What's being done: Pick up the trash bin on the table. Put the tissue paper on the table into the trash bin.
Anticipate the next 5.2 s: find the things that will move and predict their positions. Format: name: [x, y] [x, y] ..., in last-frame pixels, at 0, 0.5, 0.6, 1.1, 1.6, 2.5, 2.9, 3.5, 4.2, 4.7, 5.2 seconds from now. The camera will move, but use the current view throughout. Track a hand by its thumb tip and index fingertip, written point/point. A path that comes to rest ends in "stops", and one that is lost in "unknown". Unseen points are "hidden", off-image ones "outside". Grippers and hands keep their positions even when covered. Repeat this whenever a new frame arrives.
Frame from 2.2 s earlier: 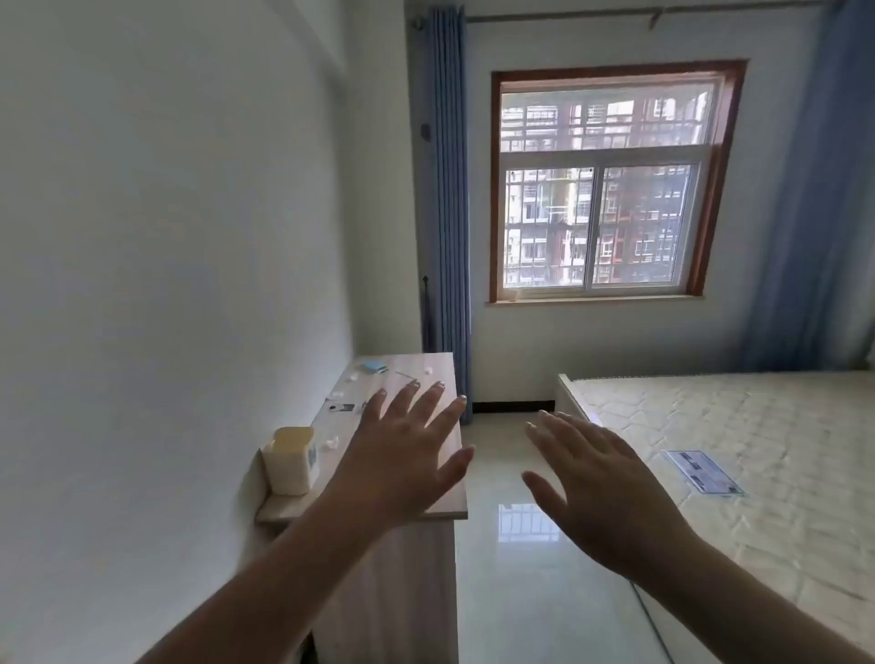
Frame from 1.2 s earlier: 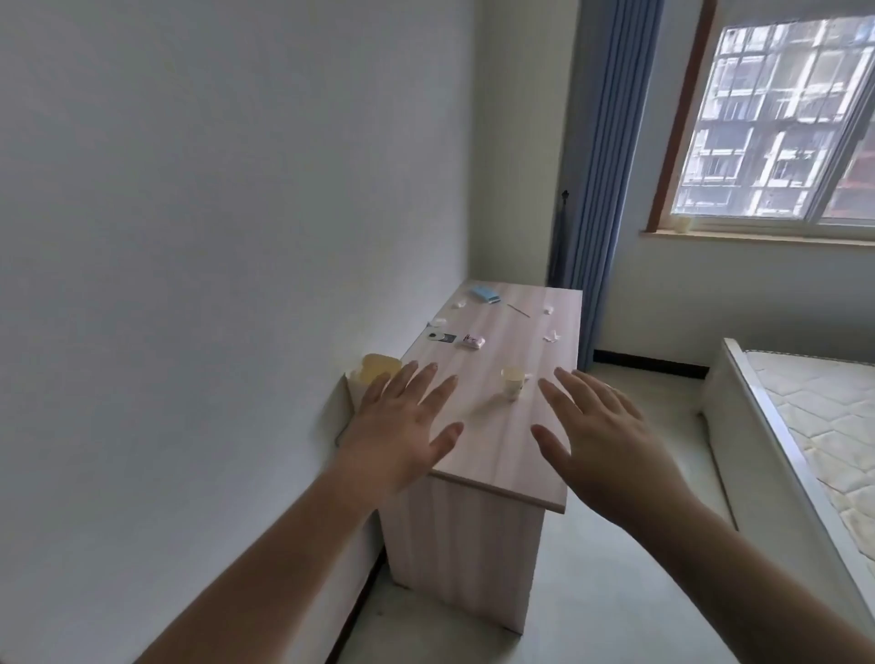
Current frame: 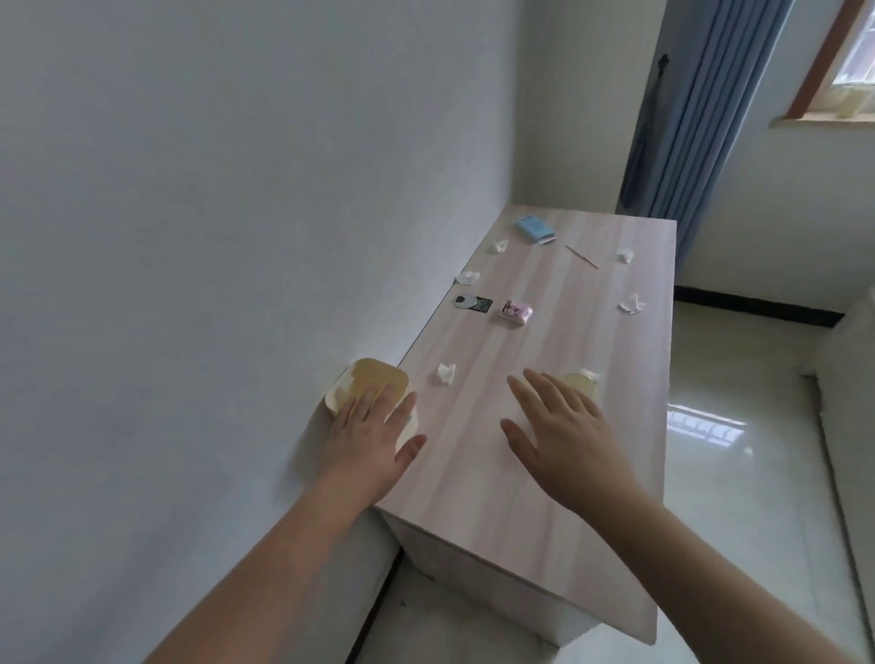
small cream trash bin: [375, 389] [375, 389] [375, 389] [379, 401] [386, 403] [402, 423] [392, 415] [412, 416] [434, 451] [607, 572] outside
crumpled white tissue: [446, 374] [446, 374] [446, 374] [446, 374] [446, 374] [446, 374] [449, 386] [472, 364] [460, 431] [667, 570] hidden
left hand: [420, 430]/[410, 387] [355, 410]/[347, 377] [348, 409]/[339, 379] [339, 413]/[334, 389] [345, 401]/[338, 380] [368, 405]/[365, 399] [359, 396]/[359, 390] [374, 404]/[377, 399] [384, 434]/[397, 426] [561, 525]/[582, 528] outside
right hand: [505, 419]/[512, 376] [410, 392]/[416, 358] [395, 393]/[404, 361] [388, 395]/[405, 382] [406, 398]/[407, 378] [441, 371]/[438, 354] [462, 396]/[449, 389] [472, 358]/[467, 351] [458, 439]/[450, 424] [670, 608]/[676, 577] outside

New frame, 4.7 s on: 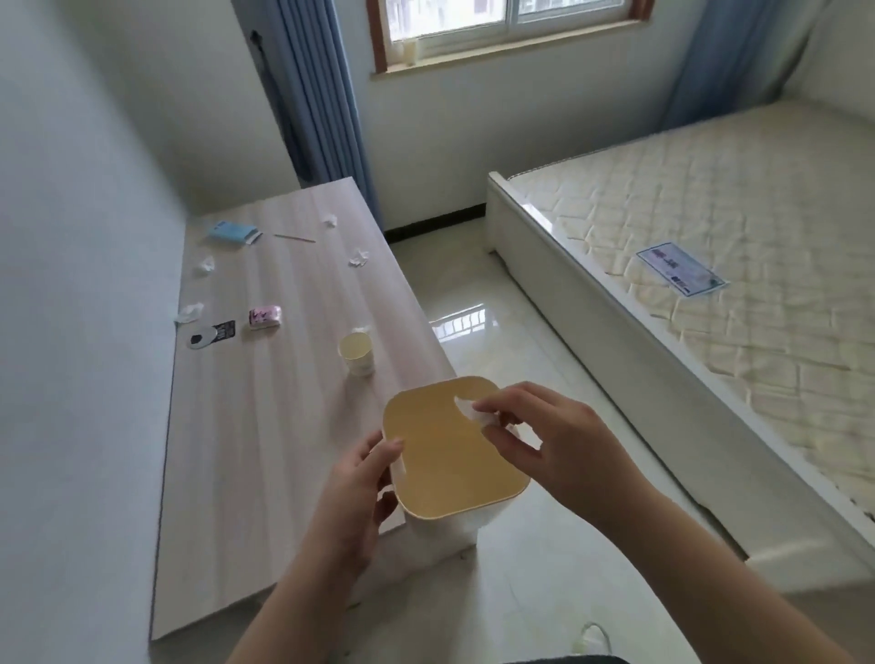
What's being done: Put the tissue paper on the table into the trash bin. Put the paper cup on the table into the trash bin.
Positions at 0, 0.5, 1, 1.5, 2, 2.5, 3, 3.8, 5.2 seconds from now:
small cream trash bin: [453, 452] [660, 400] [617, 340] [575, 266] [539, 218] [494, 235] [426, 319] [367, 349] [369, 363]
left hand: [401, 446]/[415, 435] [616, 381]/[613, 368] [578, 328]/[583, 322] [538, 256]/[547, 259] [516, 215]/[515, 213] [474, 236]/[463, 232] [408, 340]/[388, 335] [365, 370]/[349, 371] [373, 383]/[352, 401]
right hand: [486, 431]/[478, 408] [777, 392]/[766, 373] [716, 321]/[709, 293] [637, 251]/[633, 229] [578, 188]/[567, 171] [509, 197]/[489, 191] [423, 256]/[402, 251] [374, 321]/[347, 327] [338, 305]/[326, 310]

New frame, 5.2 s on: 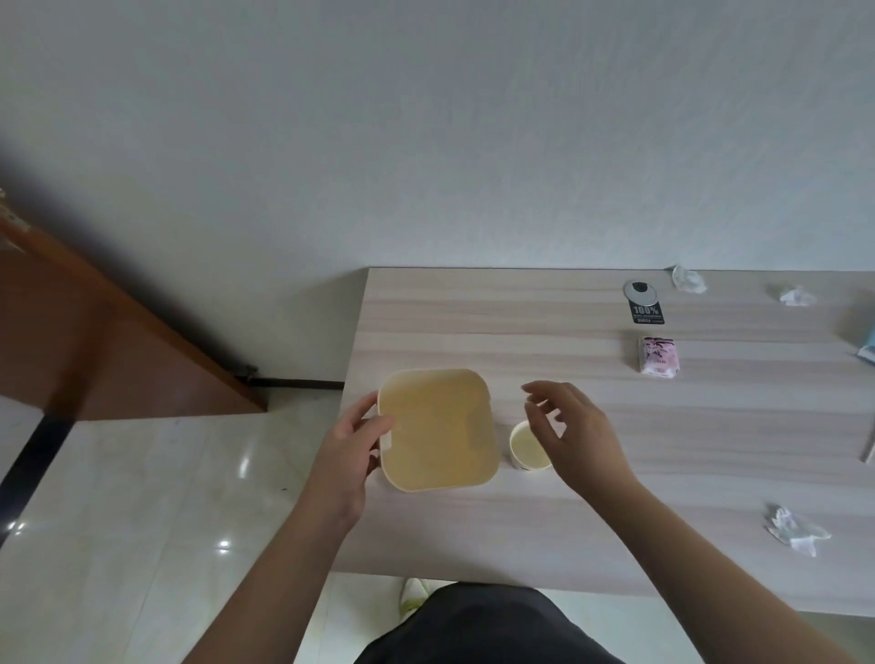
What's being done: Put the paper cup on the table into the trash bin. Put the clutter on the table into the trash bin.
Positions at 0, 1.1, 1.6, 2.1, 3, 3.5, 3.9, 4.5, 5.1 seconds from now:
small cream trash bin: [437, 429] [398, 434] [410, 440] [423, 465] [443, 455] [511, 497] [635, 569] outside [759, 494]
paper cup: [529, 446] [469, 383] [406, 457] [396, 476] [434, 484] [489, 523] [611, 597] outside [749, 528]
left hand: [391, 418]/[388, 392] [350, 423]/[349, 396] [370, 425]/[366, 390] [377, 440]/[377, 404] [402, 425]/[408, 394] [471, 455]/[479, 424] [593, 517]/[605, 503] [727, 602]/[735, 592] [714, 454]/[726, 446]
right hand: [530, 407]/[524, 388] [445, 408]/[478, 338] [400, 487]/[394, 409] [398, 499]/[397, 442] [447, 457]/[460, 429] [597, 526]/[611, 504] [790, 663]/[800, 631] outside [868, 618]/[865, 573]

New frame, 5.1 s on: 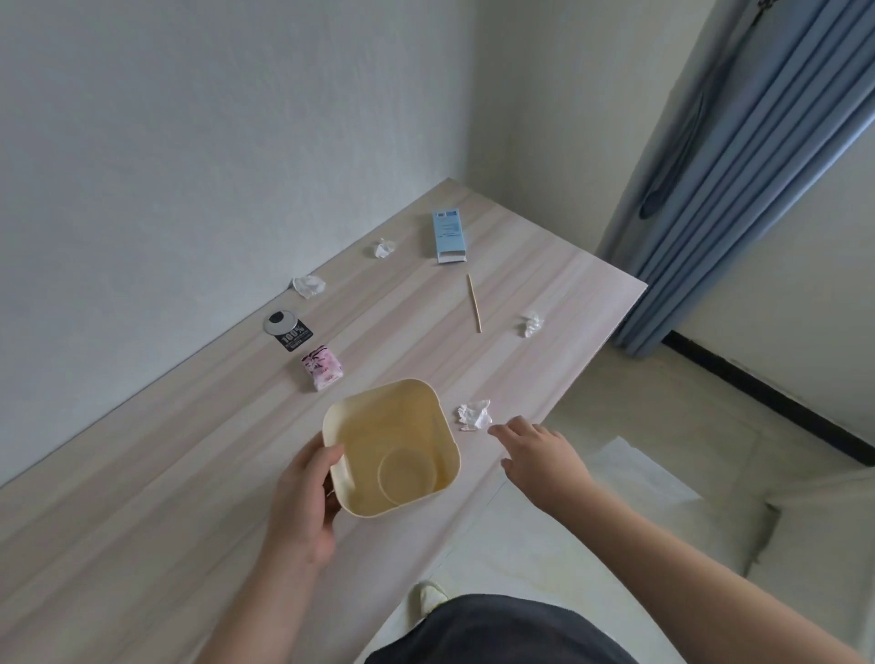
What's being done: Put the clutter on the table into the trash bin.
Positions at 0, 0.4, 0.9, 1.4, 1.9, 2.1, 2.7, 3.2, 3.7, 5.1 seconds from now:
small cream trash bin: [391, 448] [397, 416] [412, 386] [403, 382] [373, 394] [364, 404] [262, 466] [260, 474] [286, 462] [421, 381]
paper cup: [406, 475] [409, 438] [420, 401] [411, 400] [390, 408] [374, 422] [287, 477] [285, 484] [311, 470] [440, 396]
crumpled white tissue: [474, 416] [474, 416] [475, 408] [417, 287] hidden hidden hidden hidden hidden hidden
small pink packet: [321, 367] [321, 367] [321, 367] [321, 367] [321, 367] [321, 367] [321, 367] [335, 386] [367, 393] [411, 362]
left hand: [341, 450]/[350, 432] [352, 420]/[363, 404] [369, 389]/[360, 369] [365, 387]/[339, 379] [335, 405]/[314, 394] [318, 423]/[295, 412] [214, 506]/[203, 488] [212, 515]/[201, 500] [243, 499]/[236, 485] [384, 388]/[371, 376]
right hand: [505, 455]/[491, 425] [489, 422]/[467, 393] [484, 394]/[475, 396] [440, 284]/[419, 281] [372, 357]/[350, 350] [359, 321]/[348, 320] [326, 380]/[310, 361] [355, 403]/[329, 380] [365, 428]/[360, 404] [419, 347]/[400, 341]

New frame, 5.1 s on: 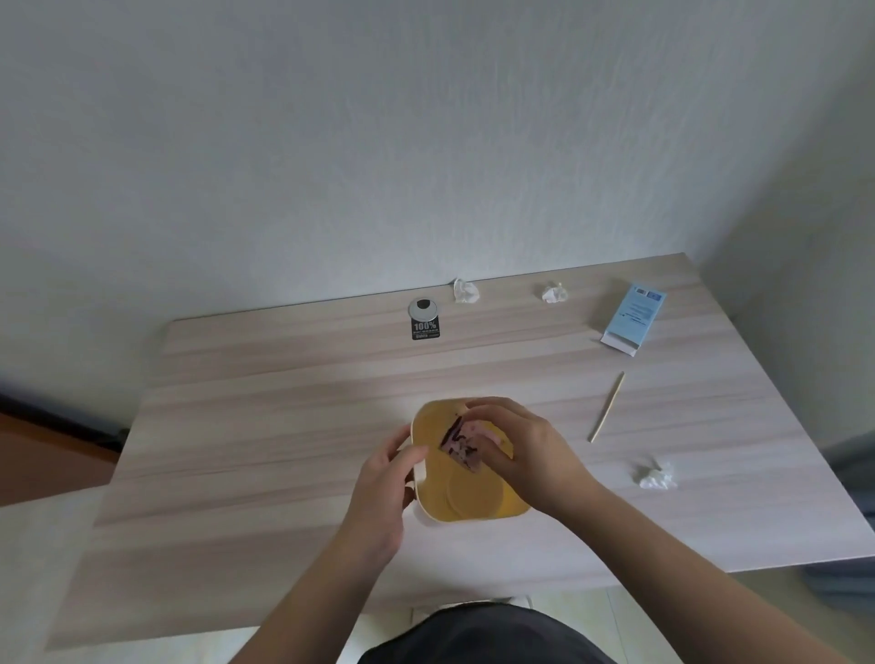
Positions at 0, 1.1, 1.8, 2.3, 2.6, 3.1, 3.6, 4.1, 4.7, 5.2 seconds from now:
small cream trash bin: [466, 463] [409, 393] [408, 341] [409, 341] [420, 347] [489, 335] [531, 358] [517, 430] [547, 457] [609, 455]
paper cup: [473, 491] [413, 417] [423, 357] [425, 357] [436, 364] [499, 350] [536, 379] [519, 459] [553, 485] [622, 484]
small pink packet: [463, 442] [402, 390] [409, 334] [409, 335] [421, 341] [481, 330] [524, 352] [512, 425] [542, 447] [603, 447]
crumpled white tissue: [465, 290] [465, 290] [465, 290] [472, 302] [485, 328] [479, 296] [525, 333] [513, 404] [541, 425] [596, 428]
left hand: [427, 446]/[428, 423] [370, 388]/[372, 371] [370, 338]/[374, 329] [373, 341]/[376, 332] [385, 348]/[387, 339] [458, 324]/[456, 322] [497, 343]/[494, 330] [476, 415]/[484, 400] [502, 440]/[511, 423] [564, 444]/[570, 432]
right hand: [477, 436]/[463, 418] [466, 340]/[460, 323] [474, 308]/[459, 278] [484, 317]/[469, 301] [496, 319]/[489, 323] [504, 301]/[494, 294] [597, 310]/[595, 283] [642, 422]/[638, 401] [671, 480]/[671, 460] [662, 487]/[656, 454]

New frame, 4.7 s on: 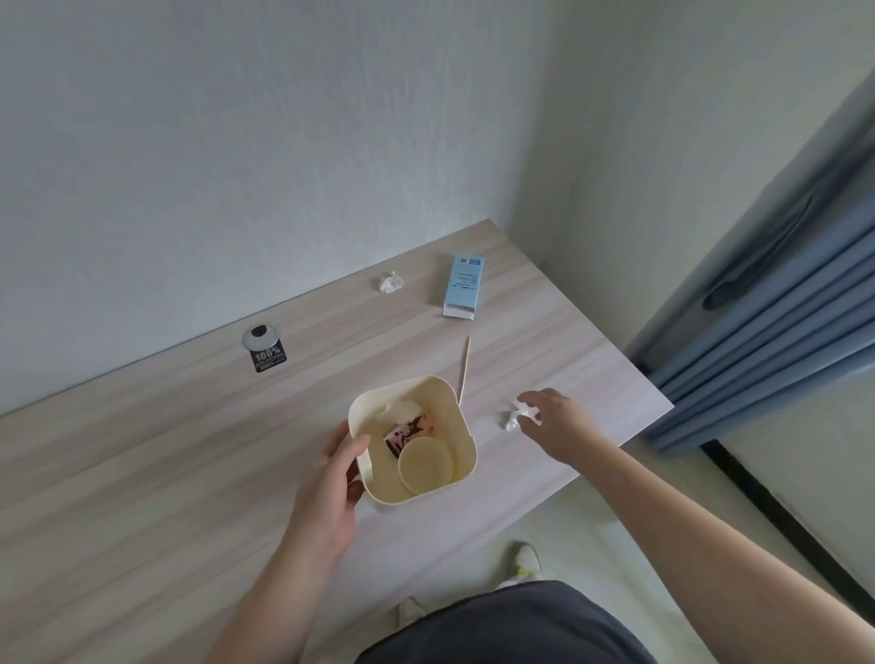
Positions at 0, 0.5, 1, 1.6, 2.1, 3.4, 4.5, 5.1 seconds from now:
small cream trash bin: [413, 440] [467, 415] [468, 406] [457, 395] [405, 405] [421, 395] [388, 379] [396, 343]
paper cup: [425, 464] [484, 436] [486, 424] [475, 412] [419, 422] [429, 415] [399, 394] [412, 357]
small pink packet: [407, 433] [463, 408] [461, 403] [451, 394] [396, 402] [406, 394] [376, 375] [387, 338]
crumpled white tissue: [401, 412] [453, 393] [448, 387] [438, 378] [384, 385] [396, 375] [370, 357] [378, 323]
crumpled white tissue: [520, 415] [519, 419] [522, 368] hidden hidden hidden hidden hidden
thin wooden stick: [463, 368] [463, 368] [463, 368] [463, 368] [463, 368] [441, 382] hidden hidden
left hand: [365, 442]/[371, 422] [425, 422]/[428, 408] [431, 416]/[426, 405] [421, 406]/[412, 395] [366, 415]/[356, 402] [387, 403]/[365, 391] [348, 385]/[338, 370] [363, 353]/[353, 344]
right hand: [522, 416]/[520, 398] [522, 423]/[511, 397] [537, 363]/[527, 360] [494, 324]/[482, 320] [469, 363]/[477, 369] [449, 375]/[445, 378] [472, 319]/[474, 328] [449, 288]/[443, 288]

